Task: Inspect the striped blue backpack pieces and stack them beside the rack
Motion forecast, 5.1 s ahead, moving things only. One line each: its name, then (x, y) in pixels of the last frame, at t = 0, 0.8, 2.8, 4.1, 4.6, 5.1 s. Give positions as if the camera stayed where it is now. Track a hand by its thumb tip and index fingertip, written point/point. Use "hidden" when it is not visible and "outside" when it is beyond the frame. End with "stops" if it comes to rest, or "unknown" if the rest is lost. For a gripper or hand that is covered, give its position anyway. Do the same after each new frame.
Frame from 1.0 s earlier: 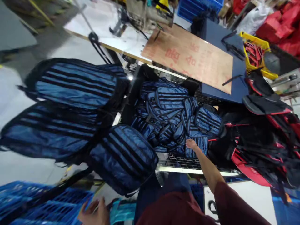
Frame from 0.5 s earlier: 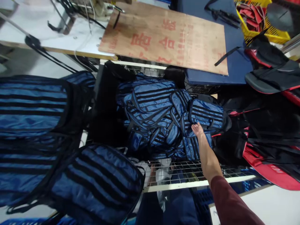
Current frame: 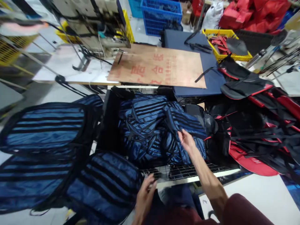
striped blue backpack piece: (185, 125) (116, 224) outside hidden hidden outside
left hand: (157, 181)/(154, 175) (130, 187)/(132, 172) outside outside outside unknown
right hand: (181, 129)/(183, 129) (156, 190)/(161, 178) (185, 203)/(181, 169) outside unknown

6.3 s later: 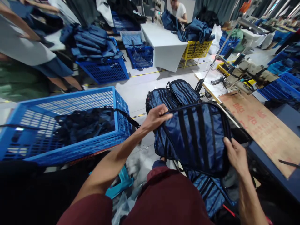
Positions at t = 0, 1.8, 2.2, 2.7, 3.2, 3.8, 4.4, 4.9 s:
striped blue backpack piece: (199, 137) (170, 138) stops
striped blue backpack piece: hidden (251, 175) (248, 181) (228, 164) (233, 177) (232, 177) (234, 168) (251, 195)
left hand: (173, 115)/(167, 117) (190, 166)/(189, 162) (231, 188)/(231, 179) (236, 168)/(226, 165) (243, 210)/(240, 205) (224, 153)/(221, 159) (242, 193)/(235, 194) (174, 111)/(168, 110)
right hand: (223, 139)/(225, 148) (244, 176)/(243, 178) (276, 191)/(268, 196) (233, 178)/(226, 174) (254, 177)/(254, 172) (245, 204)/(245, 190) (239, 180)/(232, 175) (291, 195)/(276, 196)

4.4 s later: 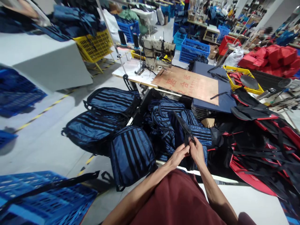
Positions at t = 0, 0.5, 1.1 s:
striped blue backpack piece: (182, 133) (196, 142) (156, 137)
left hand: (191, 146)/(191, 149) (88, 137)/(78, 143) (112, 134)/(125, 130)
right hand: (188, 138)/(186, 138) (213, 119)/(212, 125) (161, 115)/(166, 119)

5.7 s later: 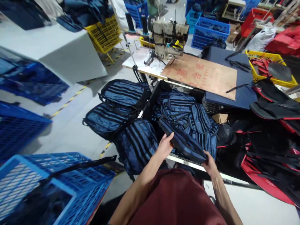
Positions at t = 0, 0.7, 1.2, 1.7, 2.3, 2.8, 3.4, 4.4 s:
striped blue backpack piece: (184, 142) (168, 137) (180, 131) (215, 140) (181, 142) (188, 149) (197, 132) (205, 143)
left hand: (174, 133)/(173, 131) (171, 143)/(170, 140) (187, 145)/(185, 141) (150, 133)/(144, 121) (198, 149)/(194, 145) (162, 140)/(166, 140) (161, 129)/(170, 124) (145, 148)/(146, 148)
right hand: (200, 154)/(201, 151) (179, 155)/(177, 158) (187, 145)/(187, 138) (234, 133)/(228, 135) (198, 155)/(195, 146) (207, 169)/(211, 161) (228, 132)/(234, 139) unknown

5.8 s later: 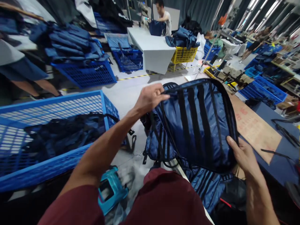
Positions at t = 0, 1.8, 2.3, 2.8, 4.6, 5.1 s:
striped blue backpack piece: (199, 125) (163, 134) stops
striped blue backpack piece: hidden hidden (189, 168) (192, 170) (212, 159) (218, 158)
left hand: (171, 96)/(164, 95) (159, 141)/(153, 143) unknown
right hand: (227, 137)/(223, 139) (179, 144)/(179, 148) (191, 173)/(193, 171) (197, 180)/(196, 177) (218, 158)/(210, 161) (224, 157)/(219, 162)

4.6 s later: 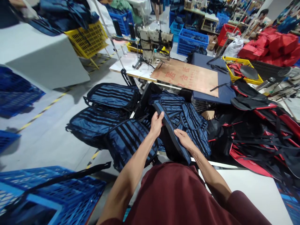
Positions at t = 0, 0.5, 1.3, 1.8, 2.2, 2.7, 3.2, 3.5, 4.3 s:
striped blue backpack piece: (172, 134) (176, 130) (182, 135) (204, 133) (177, 137) (188, 144) (190, 137) (186, 129) (197, 133)
left hand: (165, 110)/(164, 113) (185, 146)/(182, 149) (170, 127)/(169, 123) (154, 123)/(151, 117) (186, 130)/(182, 128) (173, 138)/(174, 137) (171, 138)/(171, 136) (165, 117)/(171, 115) (161, 134)/(159, 133)
right hand: (174, 130)/(173, 136) (179, 125)/(180, 131) (191, 125)/(190, 124) (211, 122)/(207, 125) (177, 150)/(176, 145) (200, 147)/(204, 145) (208, 128)/(206, 128) (208, 127)/(205, 122) (236, 115)/(232, 112)

